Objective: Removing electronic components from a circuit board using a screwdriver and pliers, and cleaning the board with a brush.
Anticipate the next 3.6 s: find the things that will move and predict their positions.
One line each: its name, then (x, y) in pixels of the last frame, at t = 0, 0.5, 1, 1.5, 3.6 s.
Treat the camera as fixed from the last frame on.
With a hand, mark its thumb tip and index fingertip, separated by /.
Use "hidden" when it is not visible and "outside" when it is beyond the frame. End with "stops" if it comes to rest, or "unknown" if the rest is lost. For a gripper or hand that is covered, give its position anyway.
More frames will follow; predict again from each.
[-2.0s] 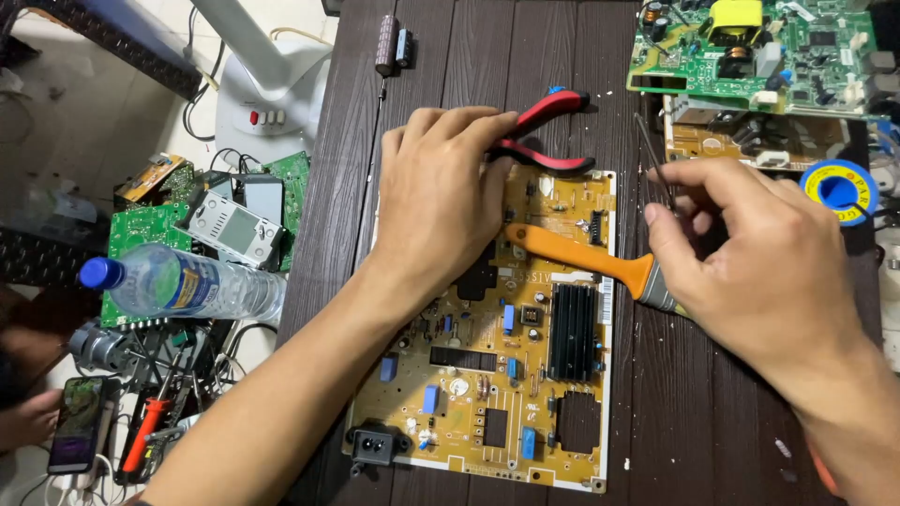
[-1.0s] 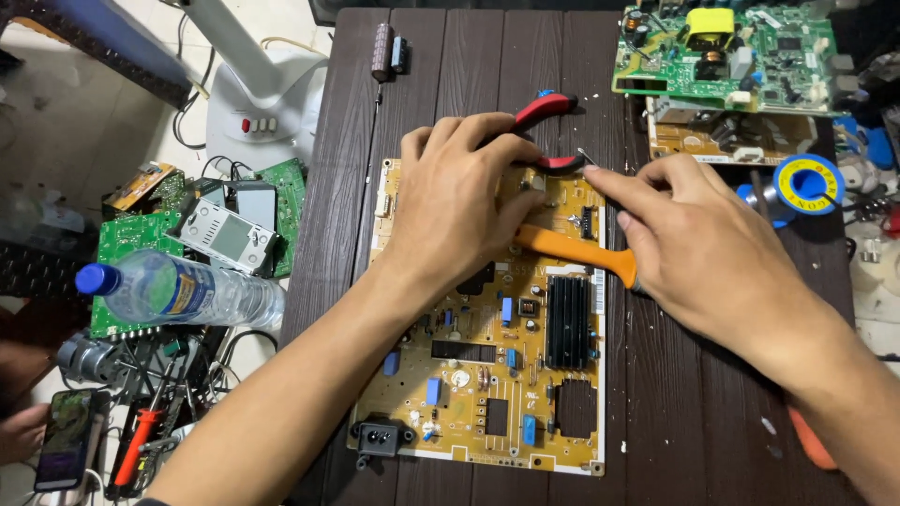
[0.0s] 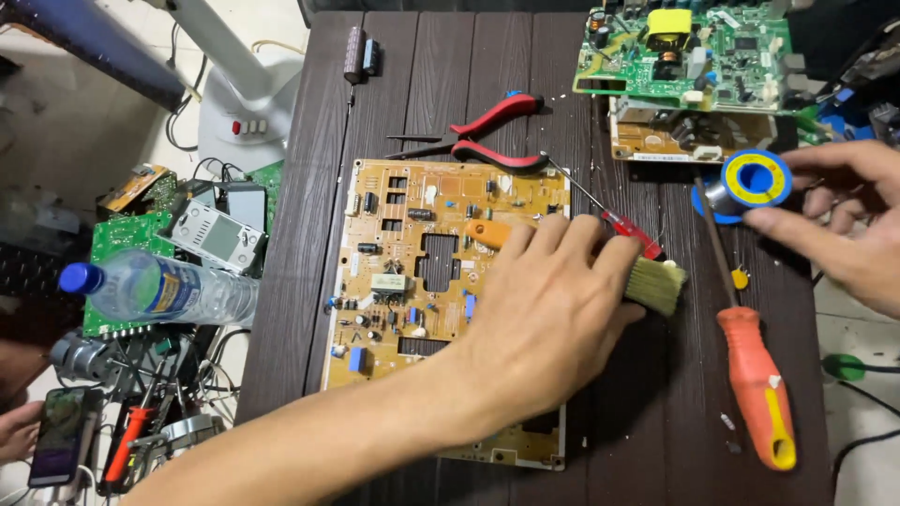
blue spool of solder wire: (741, 187) (643, 295) (634, 299) (639, 309) (618, 283)
left hand: (634, 312)/(626, 253) (667, 356)/(654, 219) (623, 341)/(635, 263) (654, 355)/(638, 258) (626, 327)/(648, 250)
right hand: (756, 215)/(783, 158) (688, 318)/(676, 278) (705, 311)/(685, 280) (657, 302)/(671, 294) (834, 260)/(817, 222)

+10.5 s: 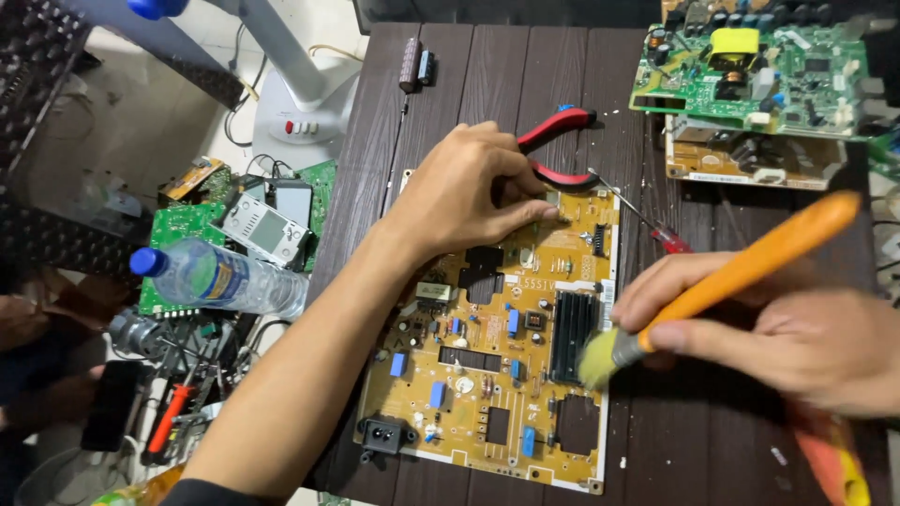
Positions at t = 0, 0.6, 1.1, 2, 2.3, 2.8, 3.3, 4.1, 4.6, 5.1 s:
orange-handled paintbrush: (710, 291) (731, 262) (717, 285) (764, 402) (732, 387) hidden hidden outside (808, 475) (829, 321)
large tan circuit board with black heatsink: (495, 326) (498, 353) (498, 348) (489, 325) stops
left hand: (557, 217)/(532, 201) (567, 258)/(554, 234) (568, 250)/(555, 226) (553, 223)/(538, 201) (551, 224)/(536, 200) (551, 226)/(537, 200) (541, 253)/(538, 192) (554, 239)/(544, 196) (552, 222)/(546, 199) (554, 221)/(549, 197)
right hand: (658, 329)/(627, 336) (666, 288)/(636, 280) (690, 314)/(675, 319) (717, 465)/(723, 470) (688, 423)/(664, 435) unknown

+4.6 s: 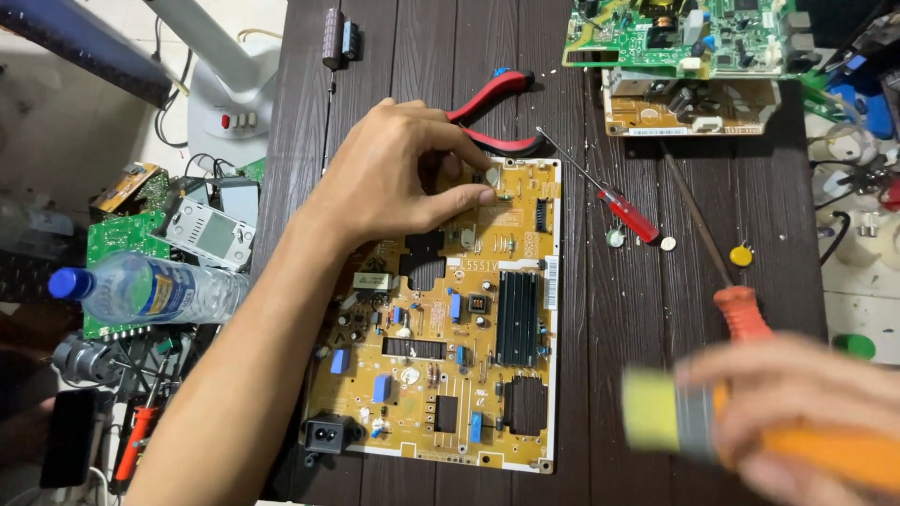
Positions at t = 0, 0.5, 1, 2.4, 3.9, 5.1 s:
orange-handled paintbrush: (759, 429) (771, 271) (762, 440) (801, 353) (731, 249) (754, 243)
right hand: (747, 454)/(724, 462) (701, 262)/(694, 256) (722, 452)/(734, 477) (793, 374)/(765, 348) (676, 243)/(657, 249) (680, 239)/(669, 228)

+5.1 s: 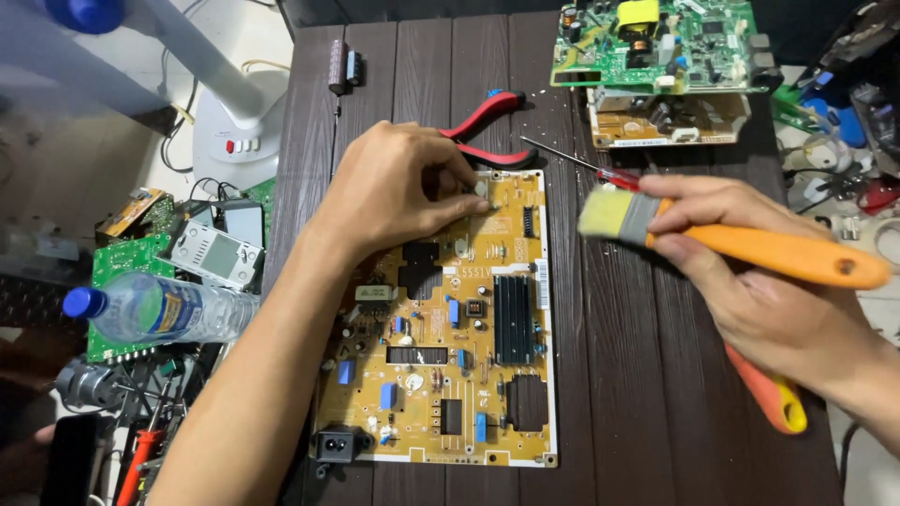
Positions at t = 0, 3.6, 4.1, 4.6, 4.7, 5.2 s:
orange-handled paintbrush: (731, 243) hidden hidden hidden (675, 468) (788, 449)
large tan circuit board with black heatsink: (436, 312) (457, 307) (456, 310) (450, 309) (448, 310) (437, 311)

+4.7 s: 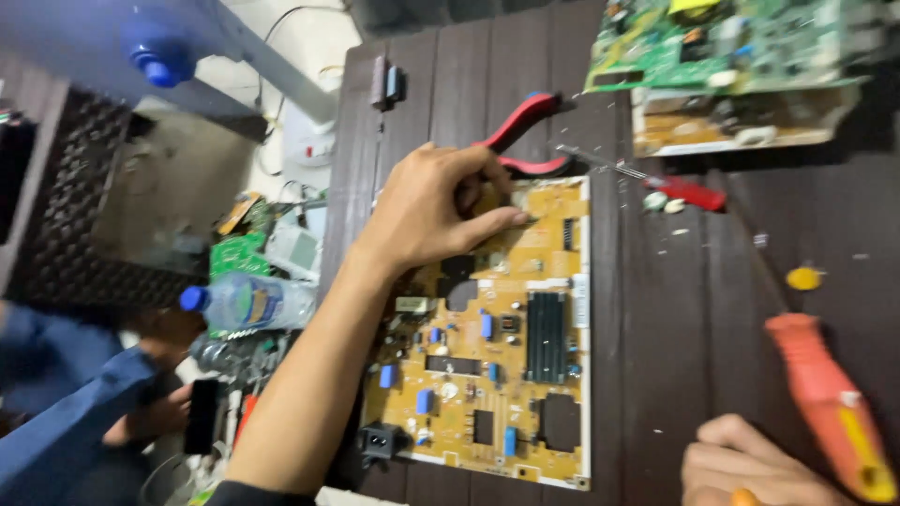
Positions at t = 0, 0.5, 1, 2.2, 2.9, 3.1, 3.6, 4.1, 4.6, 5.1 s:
orange-handled paintbrush: (742, 499) outside (666, 314) (581, 348) (463, 494) (462, 442) (409, 447) (391, 442) (449, 269) (393, 172)
large tan circuit board with black heatsink: (481, 323) (468, 327) (465, 330) (476, 333) (475, 332) (477, 336) (473, 332) (442, 341) (432, 350) (432, 350)
left hand: (530, 218)/(506, 195) (526, 220)/(502, 197) (527, 215)/(497, 196) (553, 184)/(515, 195) (551, 188)/(522, 188) (552, 187)/(525, 187) (548, 189)/(520, 191) (508, 173)/(498, 194) (364, 92)/(373, 147) (286, 110)/(322, 160)
right hand: (713, 498)/(714, 496) outside (591, 345)/(590, 332) (539, 364)/(533, 349) (429, 492)/(433, 478) (428, 459)/(419, 442) (393, 474)/(380, 464) (371, 445)/(369, 434) (430, 286)/(402, 266) (370, 206)/(377, 201)

